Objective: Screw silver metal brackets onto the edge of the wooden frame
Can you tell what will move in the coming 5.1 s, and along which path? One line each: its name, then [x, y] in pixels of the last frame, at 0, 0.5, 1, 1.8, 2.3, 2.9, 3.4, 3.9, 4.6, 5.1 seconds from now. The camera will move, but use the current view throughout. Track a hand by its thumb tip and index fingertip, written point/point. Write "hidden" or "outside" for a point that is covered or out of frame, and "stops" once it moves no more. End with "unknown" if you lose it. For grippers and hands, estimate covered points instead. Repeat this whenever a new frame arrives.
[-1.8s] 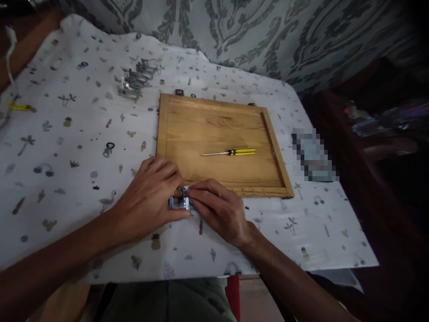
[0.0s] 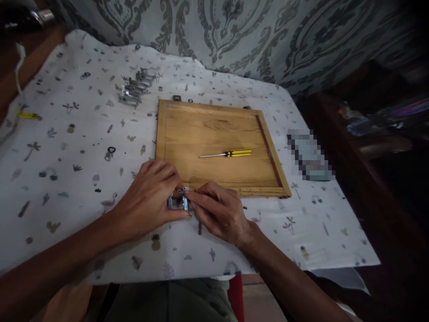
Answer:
right hand: [194, 202]/[185, 196] [193, 203]/[185, 199] [194, 203]/[186, 198] [190, 196]/[184, 194] stops

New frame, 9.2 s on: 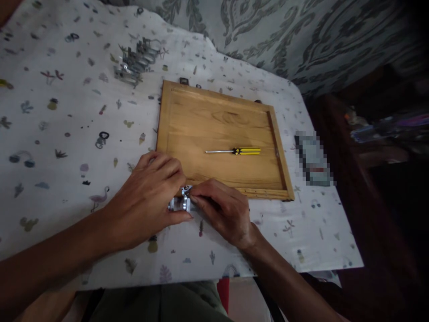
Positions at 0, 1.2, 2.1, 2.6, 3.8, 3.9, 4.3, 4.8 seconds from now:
yellow and black screwdriver: [237, 151] [237, 151] [237, 151] [237, 151] [237, 151] [237, 151] [242, 149] [308, 185]
right hand: [193, 197]/[187, 197] [192, 198]/[185, 190] [194, 197]/[187, 192] [197, 191]/[190, 188] [255, 154]/[247, 149] [259, 151]/[255, 140] [257, 158]/[254, 153] unknown

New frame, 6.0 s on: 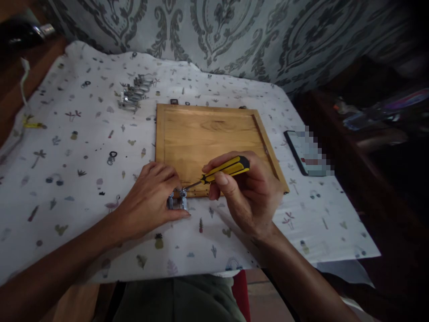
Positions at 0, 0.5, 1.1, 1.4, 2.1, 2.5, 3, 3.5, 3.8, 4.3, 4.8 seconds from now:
yellow and black screwdriver: [216, 174] [197, 164] [198, 167] [209, 172] [207, 176] [208, 177] [212, 179] [204, 178] [189, 170] [196, 173] [203, 175]
left hand: [188, 213]/[178, 194] [186, 212]/[180, 194] [188, 212]/[180, 197] [182, 209]/[182, 195] [183, 204]/[180, 194] [188, 211]/[180, 195] stops
right hand: [214, 173]/[213, 170] [193, 169]/[189, 150] [197, 174]/[194, 152] [208, 186]/[202, 169] [219, 191]/[204, 170] [208, 187]/[204, 163] [202, 190]/[216, 178] [198, 185]/[209, 175] [184, 174]/[177, 151] [189, 181]/[199, 157] [194, 181]/[209, 162]

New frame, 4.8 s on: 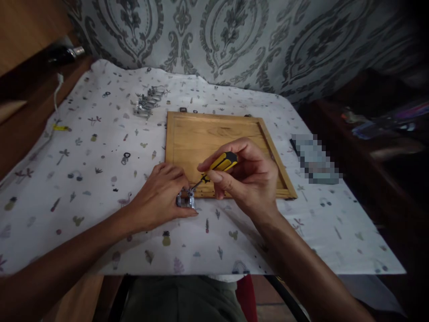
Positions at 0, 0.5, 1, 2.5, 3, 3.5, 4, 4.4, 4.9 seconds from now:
yellow and black screwdriver: [213, 170] [208, 173] [212, 173] [216, 173] [215, 176] [211, 181] [209, 181] [207, 182] [208, 188]
right hand: [206, 173]/[219, 159] [201, 177]/[214, 161] [204, 179]/[217, 164] [222, 168]/[222, 162] [216, 176]/[221, 167] [214, 186]/[220, 169] [221, 186]/[220, 163] [220, 193]/[219, 159] [212, 199]/[219, 174]

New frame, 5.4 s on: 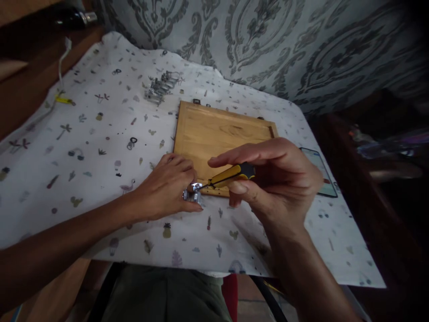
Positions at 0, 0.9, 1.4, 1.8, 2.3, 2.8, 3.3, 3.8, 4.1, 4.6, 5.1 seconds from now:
yellow and black screwdriver: [226, 176] [227, 176] [229, 180] [230, 181] [229, 177] [240, 176] [235, 174] [234, 175] [232, 173] [245, 179] [236, 177]
right hand: [222, 181]/[233, 161] [237, 181]/[236, 143] [235, 187]/[245, 154] [230, 189]/[239, 168] [234, 186]/[237, 155] [244, 176]/[256, 159] [235, 172]/[247, 158] [231, 175]/[245, 162] [243, 174]/[240, 151] [260, 176]/[258, 159] [245, 179]/[249, 163]

